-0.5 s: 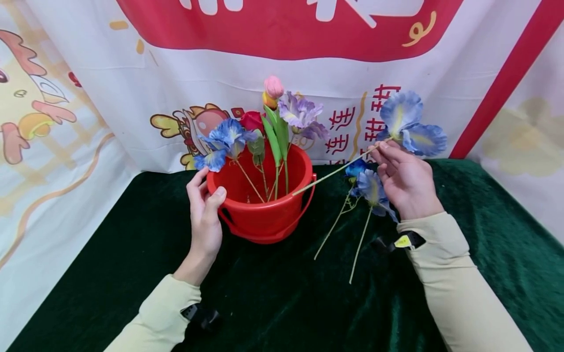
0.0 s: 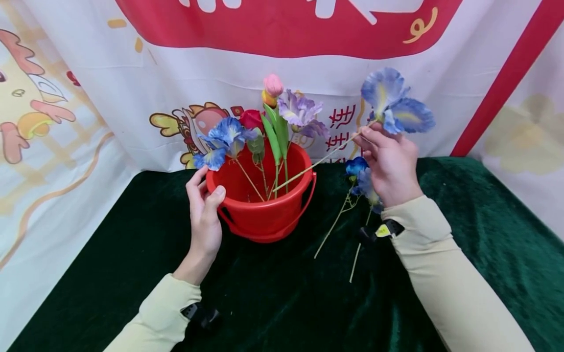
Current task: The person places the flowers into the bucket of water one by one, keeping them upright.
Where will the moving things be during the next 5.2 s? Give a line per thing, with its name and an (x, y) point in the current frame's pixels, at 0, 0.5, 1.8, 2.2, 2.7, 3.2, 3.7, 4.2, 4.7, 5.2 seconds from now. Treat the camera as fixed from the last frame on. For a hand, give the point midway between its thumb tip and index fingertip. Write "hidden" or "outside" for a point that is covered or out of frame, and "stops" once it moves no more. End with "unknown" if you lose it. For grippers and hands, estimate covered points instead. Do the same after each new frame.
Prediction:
blue iris flower: (384, 110) (337, 90) (312, 123) stops
dark blue rose: (354, 174) (354, 174) (354, 174) (354, 174) (354, 174) (354, 174) (354, 174) (350, 173) (350, 166) (361, 148)
right hand: (362, 125) (319, 111) (306, 150) (346, 148) (355, 165) (356, 180) (347, 190) (344, 184) (341, 178) (346, 160)

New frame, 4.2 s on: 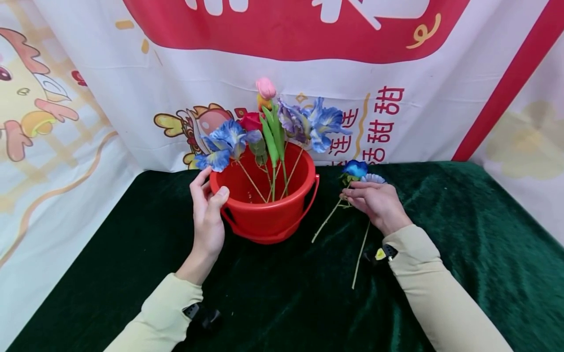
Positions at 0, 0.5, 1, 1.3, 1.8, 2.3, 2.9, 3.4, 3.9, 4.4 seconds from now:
dark blue rose: (352, 176) (353, 169) (364, 152) (374, 138) (384, 108) (357, 121) (334, 144) (335, 145) (339, 157) (325, 154)
right hand: (346, 186) (343, 180) (348, 163) (355, 148) (347, 128) (322, 140) (299, 154) (306, 160) (307, 175) (332, 174)

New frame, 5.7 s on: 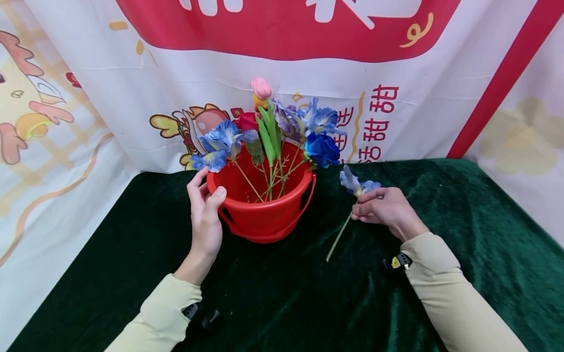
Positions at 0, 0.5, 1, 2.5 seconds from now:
blue iris flower: (359, 191) (354, 189) (362, 186) (300, 147)
right hand: (352, 203) (350, 197) (350, 195) (298, 168)

